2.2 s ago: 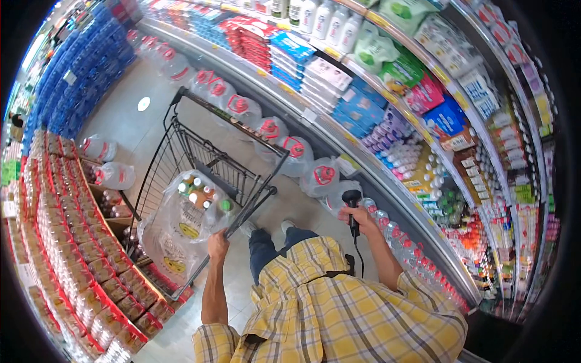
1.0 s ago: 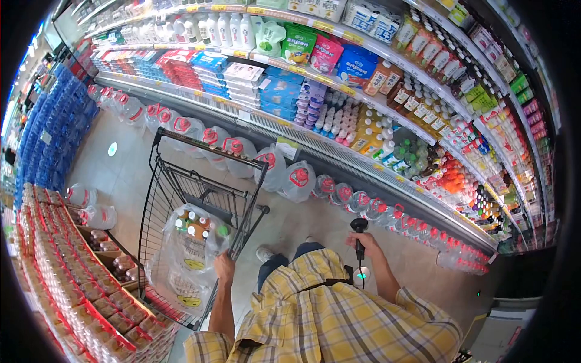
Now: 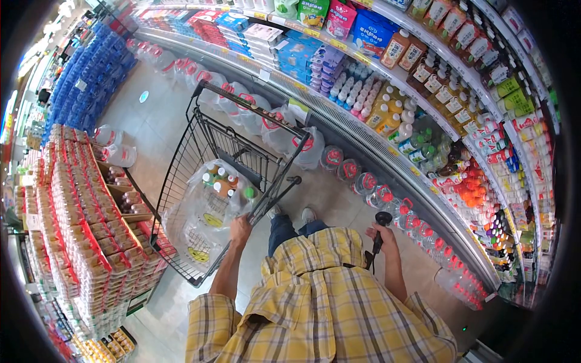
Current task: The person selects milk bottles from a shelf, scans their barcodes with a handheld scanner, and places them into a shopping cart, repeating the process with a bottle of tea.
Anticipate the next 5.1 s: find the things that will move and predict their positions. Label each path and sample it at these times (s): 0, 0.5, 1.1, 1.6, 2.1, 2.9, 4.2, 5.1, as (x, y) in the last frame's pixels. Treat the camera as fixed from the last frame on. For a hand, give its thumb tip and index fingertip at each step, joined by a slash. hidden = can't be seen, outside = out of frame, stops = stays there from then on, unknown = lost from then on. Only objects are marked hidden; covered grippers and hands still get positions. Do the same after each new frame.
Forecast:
black wire shopping cart: (222, 180) (236, 172) (237, 161) (229, 160) (229, 162) (236, 161) (231, 163) (231, 163)
black handheld barcode scanner: (381, 225) (383, 229) (382, 230) (380, 227) (379, 225) (386, 218) (384, 212) (387, 206)
left hand: (248, 219)/(250, 214) (260, 213)/(261, 209) (264, 199)/(265, 195) (263, 199)/(267, 191) (249, 186)/(237, 186) (262, 195)/(259, 194) (251, 192)/(253, 195) (250, 200)/(250, 197)
right hand: (375, 224)/(373, 226) (376, 227)/(374, 230) (374, 227)/(372, 230) (373, 226)/(372, 230) (370, 224)/(372, 227) (377, 219)/(379, 222) (375, 217)/(374, 214) (382, 210)/(382, 211)

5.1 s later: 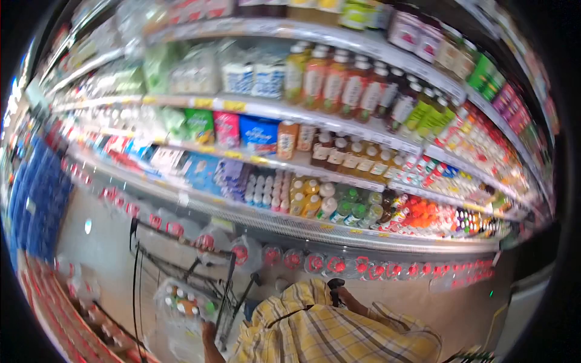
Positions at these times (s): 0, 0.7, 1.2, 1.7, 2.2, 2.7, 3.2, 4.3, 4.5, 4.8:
black handheld barcode scanner: (335, 287) (337, 284) (336, 302) (324, 287) (276, 257) (301, 262) (329, 249) (304, 270) (304, 268) (304, 264)
tea bottle with yellow-green label and black cap: hidden (210, 319) (216, 316) (198, 324) (172, 316) (274, 288) (291, 270) (259, 279) (261, 279) (265, 279)
left hand: (212, 323)/(211, 320) (221, 328)/(220, 329) (221, 316)/(214, 318) (201, 325)/(204, 332) (159, 333)/(169, 340) (234, 294)/(237, 296) (266, 287)/(264, 261) (240, 277)/(261, 259) stops
right hand: (331, 293)/(333, 293) (334, 300)/(338, 300) (330, 310)/(337, 311) (320, 295)/(324, 294) (275, 274)/(275, 267) (307, 269)/(299, 270) (318, 279)/(318, 259) (294, 308)/(294, 280) (293, 303)/(294, 276) (292, 299)/(294, 274)

